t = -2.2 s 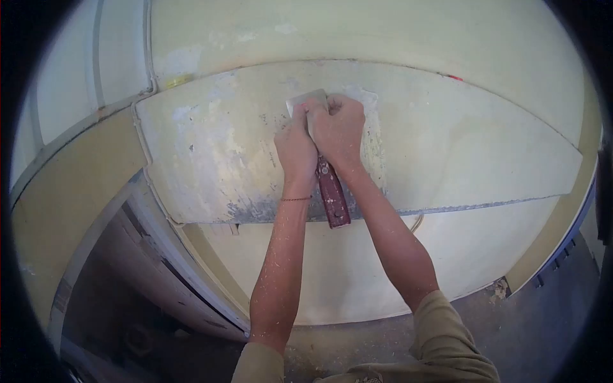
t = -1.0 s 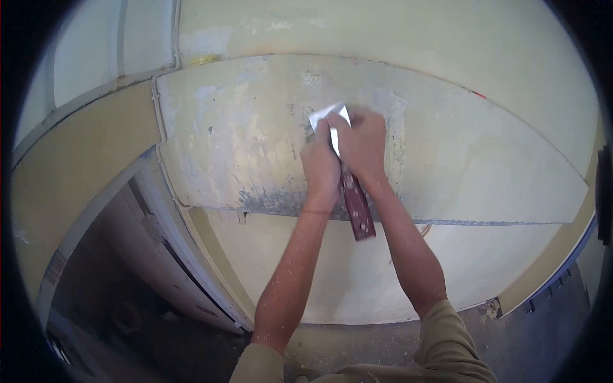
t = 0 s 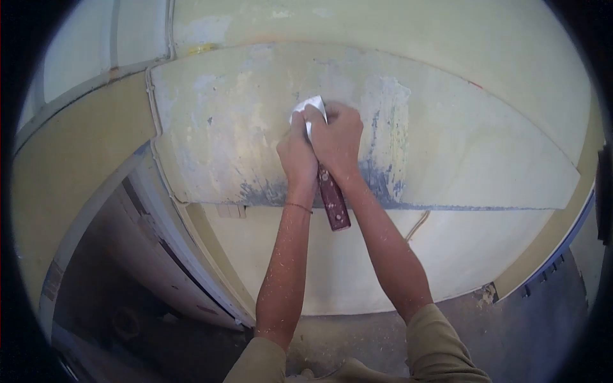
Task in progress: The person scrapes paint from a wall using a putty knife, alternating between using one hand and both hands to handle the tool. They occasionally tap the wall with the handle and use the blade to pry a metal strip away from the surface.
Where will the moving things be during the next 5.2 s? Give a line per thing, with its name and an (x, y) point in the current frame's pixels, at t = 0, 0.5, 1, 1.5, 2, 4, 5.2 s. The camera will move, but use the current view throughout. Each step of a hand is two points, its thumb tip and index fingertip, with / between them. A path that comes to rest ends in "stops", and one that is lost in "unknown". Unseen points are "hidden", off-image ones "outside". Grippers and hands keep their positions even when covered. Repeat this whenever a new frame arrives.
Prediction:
putty knife with dark red handle: (323, 165) (339, 355) (378, 253) (380, 174) (382, 169) (383, 378) (388, 291)
left hand: (296, 120)/(316, 133) (332, 344)/(336, 351) (402, 239)/(399, 236) (413, 154)/(394, 154) (415, 144)/(394, 146) (299, 314)/(306, 314) (268, 354)/(264, 354)
right hand: (312, 110)/(320, 120) (335, 359)/(332, 351) (377, 282)/(385, 250) (379, 194)/(383, 170) (380, 186)/(385, 162) (385, 372)/(388, 375) (385, 312)/(384, 305)

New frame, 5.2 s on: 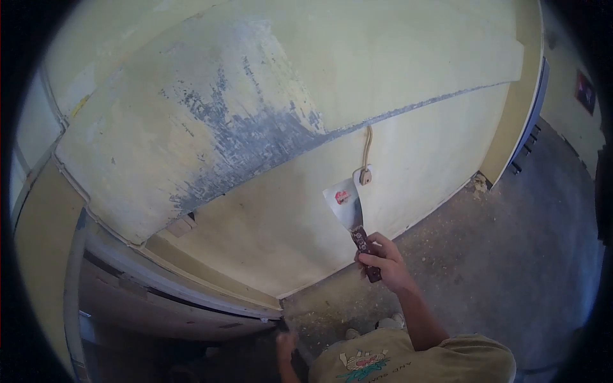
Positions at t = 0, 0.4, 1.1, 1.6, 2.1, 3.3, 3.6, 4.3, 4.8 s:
putty knife with dark red handle: (356, 229) (346, 223) (348, 162) (350, 160) (352, 151) (355, 156) (351, 157) (346, 160) (346, 159)
left hand: (297, 338)/(294, 340) (333, 212)/(338, 219) (322, 144)/(335, 157) (324, 140)/(338, 156) (319, 136)/(336, 144) (318, 133)/(334, 133) (317, 135)/(335, 143) (318, 137)/(331, 151) (315, 137)/(329, 151)
right hand: (365, 253)/(361, 245) (350, 238)/(348, 223) (331, 132)/(333, 134) (331, 127)/(336, 133) (325, 120)/(328, 125) (323, 118)/(327, 124) (326, 121)/(332, 129) (325, 121)/(334, 133) (327, 121)/(336, 133)

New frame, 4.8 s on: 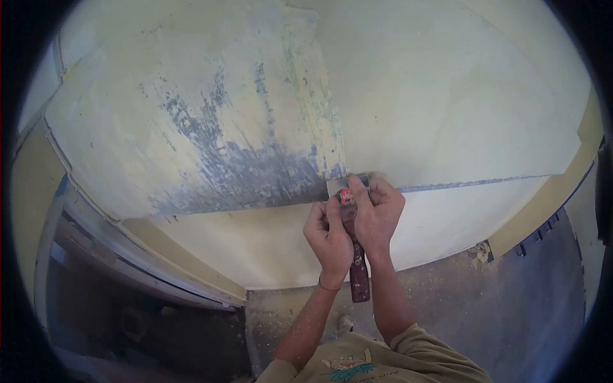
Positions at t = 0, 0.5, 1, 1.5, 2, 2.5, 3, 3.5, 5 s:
putty knife with dark red handle: (355, 239) (353, 239) (344, 240) (352, 238) (351, 228) (348, 204) (348, 224) (356, 234) (354, 245)
left hand: (330, 197)/(340, 219) (326, 193)/(335, 217) (318, 189)/(324, 216) (323, 189)/(329, 216) (409, 205)/(390, 197) (403, 182)/(377, 179) (402, 204)/(371, 199) (403, 208)/(374, 208) (303, 193)/(289, 203)
right hand: (354, 180)/(359, 200) (351, 175)/(350, 191) (347, 178)/(347, 194) (348, 269)/(352, 245) (355, 265)/(359, 233) (350, 246)/(355, 215) (350, 256)/(352, 226) (359, 260)/(362, 231) (360, 272)/(349, 247)

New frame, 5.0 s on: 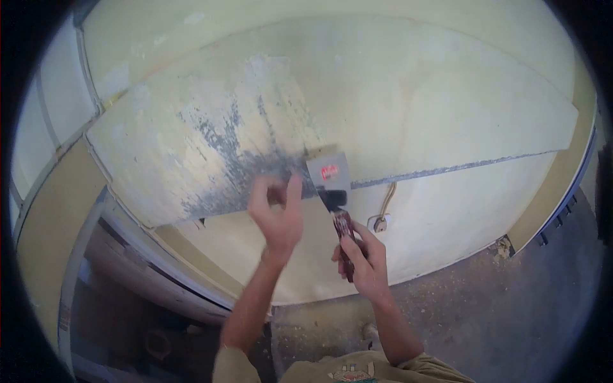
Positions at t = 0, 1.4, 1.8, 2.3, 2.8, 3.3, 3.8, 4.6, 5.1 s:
putty knife with dark red handle: (340, 215) (335, 200) (327, 167) (340, 212) (339, 207) (332, 208) (344, 210) (320, 189) (325, 211)
left hand: (296, 177)/(287, 186) (313, 160)/(321, 178) (296, 124)/(308, 142) (316, 165)/(323, 183) (312, 163)/(321, 180) (307, 159)/(316, 176) (345, 180)/(333, 193) (366, 164)/(334, 168) (364, 193)/(342, 194)
right hand: (345, 236)/(338, 220) (331, 151)/(331, 159) (320, 113)/(322, 125) (332, 155)/(331, 163) (329, 151)/(330, 161) (327, 162)/(330, 172) (345, 233)/(351, 208) (322, 226)/(334, 196) (333, 233)/(332, 207)

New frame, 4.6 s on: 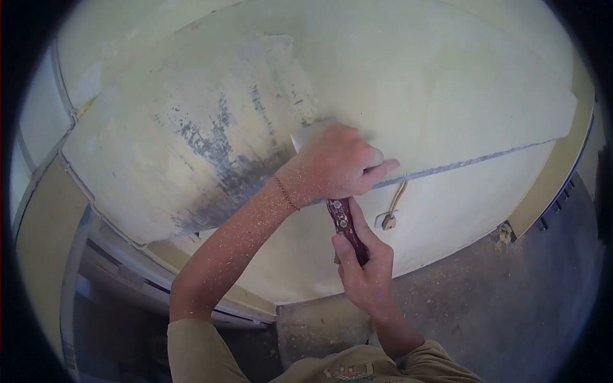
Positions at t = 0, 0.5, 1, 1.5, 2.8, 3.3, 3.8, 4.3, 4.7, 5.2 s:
putty knife with dark red handle: (336, 199) (341, 223) (344, 215) (348, 199) (348, 216) (353, 217) (349, 204) (358, 216) (355, 205) (344, 209)
left hand: (390, 167)/(352, 173) (386, 200)/(359, 202) (389, 187)/(362, 191) (394, 161)/(363, 169) (319, 171)/(330, 190) (316, 166)/(330, 182) (309, 155)/(327, 171) (319, 161)/(334, 181) (310, 148)/(328, 167) (301, 146)/(317, 167)
right hand: (340, 243)/(351, 206) (353, 249)/(347, 216) (350, 239)/(339, 219) (358, 226)/(350, 199) (335, 160)/(336, 168) (336, 152)/(337, 164) (332, 143)/(336, 157) (340, 148)/(344, 164) (334, 136)/(341, 154) (328, 135)/(331, 152)

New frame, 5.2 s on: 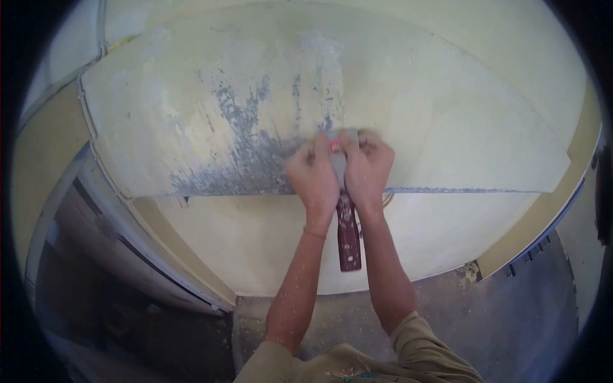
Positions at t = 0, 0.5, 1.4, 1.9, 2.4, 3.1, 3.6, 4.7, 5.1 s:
putty knife with dark red handle: (344, 199) (349, 175) (338, 189) (314, 314) (318, 348) (388, 377) (378, 378) (358, 246) (365, 231)
left hand: (321, 137)/(328, 159) (322, 105)/(326, 127) (316, 123)/(319, 146) (298, 283)/(302, 287) (263, 328)/(265, 328) (340, 356)/(367, 347) (315, 369)/(338, 350) (375, 239)/(378, 235) (395, 220)/(378, 220)
right hand: (346, 134)/(344, 149) (350, 105)/(350, 122) (340, 123)/(342, 142) (309, 332)/(311, 320) (325, 367)/(326, 355) outside/(394, 382) outside/(388, 381) (353, 255)/(353, 245) (365, 257)/(370, 227)

